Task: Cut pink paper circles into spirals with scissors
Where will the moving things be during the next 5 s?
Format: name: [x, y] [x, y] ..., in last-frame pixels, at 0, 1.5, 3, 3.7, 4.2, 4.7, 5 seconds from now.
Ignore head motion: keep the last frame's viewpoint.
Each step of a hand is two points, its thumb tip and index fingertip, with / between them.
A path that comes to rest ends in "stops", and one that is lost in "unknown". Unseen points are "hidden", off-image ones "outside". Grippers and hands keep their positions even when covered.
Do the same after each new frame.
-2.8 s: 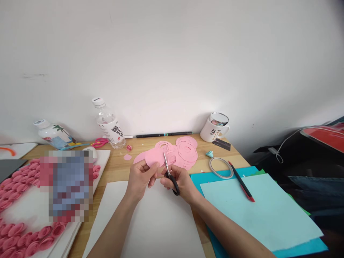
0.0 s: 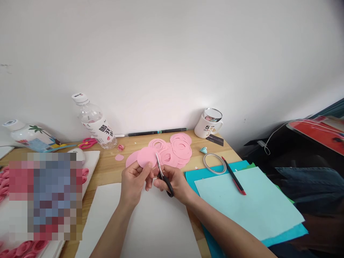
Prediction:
right hand: [154, 184]/[154, 177] [154, 189]/[155, 178] [155, 191]/[156, 179] [154, 187]/[157, 179] stops

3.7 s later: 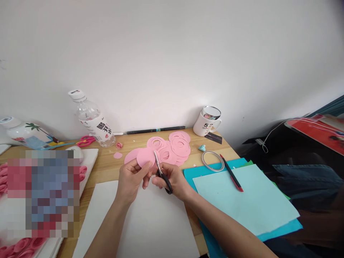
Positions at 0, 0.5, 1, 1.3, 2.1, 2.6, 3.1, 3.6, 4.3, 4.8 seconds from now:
pink paper circle / spiral: [146, 158] [145, 156] [147, 158] [148, 157] [146, 159] [145, 159] [144, 157] [146, 158] [143, 157] [139, 155]
left hand: [152, 163]/[149, 172] [151, 162]/[149, 171] [151, 165]/[149, 172] [150, 164]/[147, 172] [152, 163]/[147, 172] [150, 163]/[146, 173] [149, 161]/[145, 171] [151, 163]/[147, 173] [148, 162]/[144, 171] [143, 158]/[144, 165]
right hand: [151, 184]/[155, 176] [151, 185]/[153, 176] [152, 185]/[153, 173] [152, 184]/[156, 175] [150, 189]/[153, 174] [151, 188]/[155, 176] [150, 189]/[153, 177] [150, 191]/[153, 175] [149, 188]/[154, 179] [164, 181]/[148, 182]

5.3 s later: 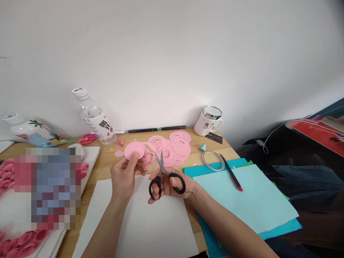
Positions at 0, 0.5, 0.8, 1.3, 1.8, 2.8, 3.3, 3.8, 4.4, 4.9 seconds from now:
black-handled scissors: [163, 175] [167, 177] [166, 176] [159, 177] [154, 190] [139, 198] [140, 196] [157, 183] [158, 176] [161, 173]
pink paper circle / spiral: [135, 151] [137, 151] [137, 151] [137, 151] [139, 153] [144, 157] [143, 155] [130, 150] [142, 153] [148, 155]
left hand: [139, 154]/[142, 159] [140, 154]/[143, 158] [141, 155]/[144, 158] [140, 154]/[144, 161] [139, 155]/[143, 175] [139, 159]/[131, 178] [141, 158]/[129, 182] [128, 151]/[134, 157] [142, 156]/[143, 158] [149, 158]/[149, 163]
right hand: [176, 180]/[153, 180] [179, 185]/[154, 187] [179, 183]/[155, 186] [149, 192]/[148, 170] [143, 199]/[147, 178] [156, 197]/[145, 203] [159, 200]/[143, 205] [170, 200]/[142, 189] [152, 188]/[145, 179] [154, 178]/[148, 174]

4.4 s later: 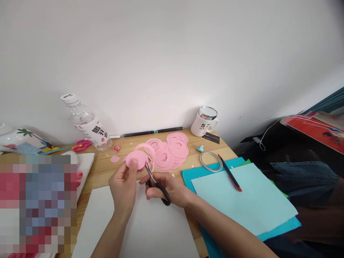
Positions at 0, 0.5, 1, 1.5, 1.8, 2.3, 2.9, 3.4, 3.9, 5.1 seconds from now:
black-handled scissors: [154, 183] [158, 179] [158, 180] [159, 180] [161, 176] [158, 181] stops
pink paper circle / spiral: [138, 159] [144, 161] [144, 162] [143, 161] [147, 158] [143, 160] [145, 160] stops
left hand: [138, 162]/[139, 164] [145, 164]/[146, 169] [145, 164]/[146, 166] [144, 164]/[145, 166] [146, 166]/[143, 171] [149, 166]/[147, 170] [150, 166]/[148, 170] [150, 166]/[149, 172] [148, 166]/[146, 176] [150, 166]/[146, 174]
right hand: [148, 197]/[141, 186] [150, 186]/[145, 180] [150, 186]/[148, 182] [150, 186]/[150, 185] [151, 180]/[153, 182] [147, 190]/[152, 186] [148, 195]/[150, 181] [149, 192]/[149, 181] [148, 193]/[154, 184] [149, 194]/[152, 183]

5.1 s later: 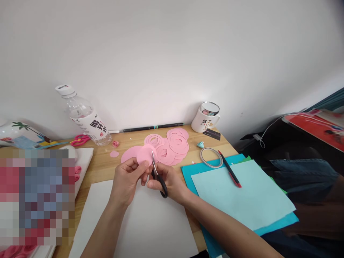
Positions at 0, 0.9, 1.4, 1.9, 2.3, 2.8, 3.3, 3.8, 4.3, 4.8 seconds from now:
black-handled scissors: [157, 176] [158, 175] [157, 176] [158, 176] [159, 175] [156, 178] [157, 176] [168, 164] [162, 163] [163, 161]
pink paper circle / spiral: [145, 156] [144, 154] [144, 156] [147, 158] [145, 157] [143, 156] [146, 159] [152, 161] [150, 162] [148, 165]
small pink paper disc: hidden hidden hidden hidden hidden hidden hidden [138, 157] [98, 166] [98, 166]
left hand: [149, 162]/[145, 170] [146, 160]/[143, 167] [148, 161]/[145, 170] [150, 163]/[147, 171] [147, 162]/[144, 169] [144, 159]/[142, 165] [148, 162]/[143, 170] [144, 158]/[140, 166] [120, 156]/[119, 155] [137, 167]/[140, 155]
right hand: [148, 189]/[151, 178] [147, 188]/[154, 181] [147, 191]/[152, 180] [147, 193]/[153, 178] [147, 191]/[155, 180] [145, 192]/[154, 186] [146, 191]/[153, 184] [156, 165]/[162, 166] [166, 165]/[162, 158] [165, 163]/[160, 158]

